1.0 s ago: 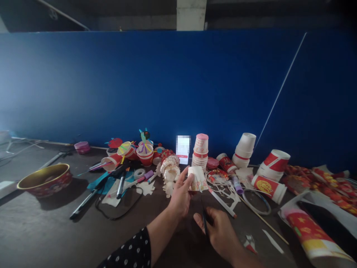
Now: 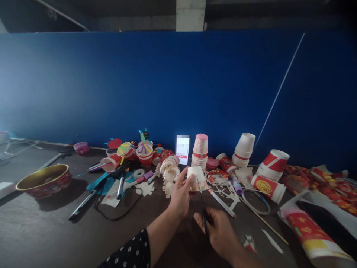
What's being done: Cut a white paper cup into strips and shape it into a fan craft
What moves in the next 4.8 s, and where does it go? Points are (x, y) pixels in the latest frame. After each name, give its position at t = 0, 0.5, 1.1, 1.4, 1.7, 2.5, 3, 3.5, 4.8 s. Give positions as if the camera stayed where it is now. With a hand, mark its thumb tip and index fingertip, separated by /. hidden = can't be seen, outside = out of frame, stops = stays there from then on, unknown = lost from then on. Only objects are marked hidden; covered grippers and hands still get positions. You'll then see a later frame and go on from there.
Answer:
right hand: (195, 213)/(201, 227) (194, 215)/(204, 229) (195, 213)/(203, 229) (194, 214)/(201, 226) (195, 212)/(204, 226) (195, 212)/(207, 228) (196, 212)/(205, 226) (196, 211)/(207, 225) (197, 210)/(208, 227)

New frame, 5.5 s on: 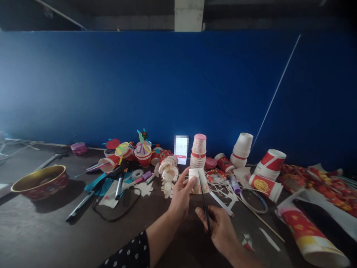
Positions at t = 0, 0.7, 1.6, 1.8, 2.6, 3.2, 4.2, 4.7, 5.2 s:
white paper cup with red print: (198, 181) (201, 180) (191, 176) (190, 176) (192, 178) stops
black-handled scissors: (204, 204) (206, 203) (201, 211) (199, 210) (199, 211) (201, 211) (201, 209) stops
left hand: (195, 176)/(189, 166) (193, 176)/(196, 177) (185, 171)/(190, 170) (184, 170)/(189, 170) (188, 173)/(189, 171) (190, 174)/(191, 170) (190, 174)/(191, 170) (189, 173)/(186, 165) (190, 175)/(186, 165)
right hand: (196, 209)/(207, 226) (197, 208)/(206, 228) (192, 214)/(202, 230) (191, 216)/(202, 229) (192, 216)/(198, 227) (192, 215)/(202, 227) (191, 216)/(203, 228) stops

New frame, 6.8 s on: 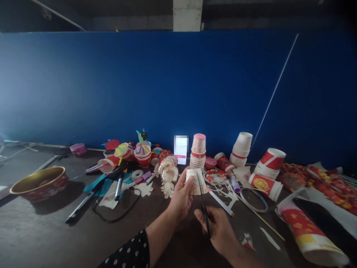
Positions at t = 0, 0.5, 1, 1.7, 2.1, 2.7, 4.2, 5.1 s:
white paper cup with red print: (196, 182) (196, 182) (196, 181) (196, 181) (196, 182) (190, 176) (193, 179) (193, 179)
black-handled scissors: (203, 204) (203, 204) (203, 203) (204, 203) (203, 204) (200, 211) stops
left hand: (193, 176)/(189, 166) (194, 176)/(190, 166) (193, 176)/(190, 165) (191, 175)/(189, 166) (189, 174)/(198, 174) (182, 170)/(189, 169) (187, 173)/(188, 168) (187, 173)/(187, 166)

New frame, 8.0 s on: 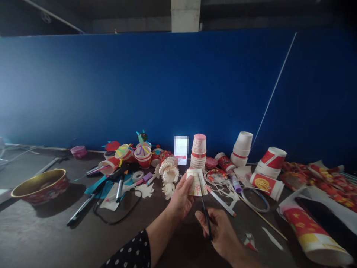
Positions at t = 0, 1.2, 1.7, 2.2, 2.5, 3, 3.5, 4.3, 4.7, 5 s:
black-handled scissors: (204, 206) (199, 215) (200, 213) (200, 213) stops
left hand: (193, 175)/(193, 167) (186, 171)/(188, 167) (189, 173)/(189, 167) stops
right hand: (194, 213)/(205, 233) (190, 219)/(202, 232) (191, 217)/(200, 230) (192, 216)/(201, 229) (192, 216)/(201, 229) (192, 217)/(202, 228) (192, 216)/(199, 228) (191, 217)/(203, 231) (191, 217)/(203, 232) (191, 218)/(203, 234)

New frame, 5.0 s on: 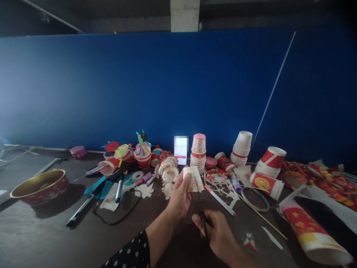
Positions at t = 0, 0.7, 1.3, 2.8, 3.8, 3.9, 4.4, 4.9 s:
left hand: (189, 173)/(188, 166) (194, 176)/(193, 168) (194, 175)/(192, 167) (189, 174)/(196, 174) (185, 172)/(189, 170) (186, 172)/(189, 171) (187, 173)/(190, 169) (188, 173)/(190, 167)
right hand: (191, 218)/(203, 233) (192, 214)/(202, 230) (192, 214)/(203, 232) (197, 212)/(203, 233) (191, 217)/(201, 229) stops

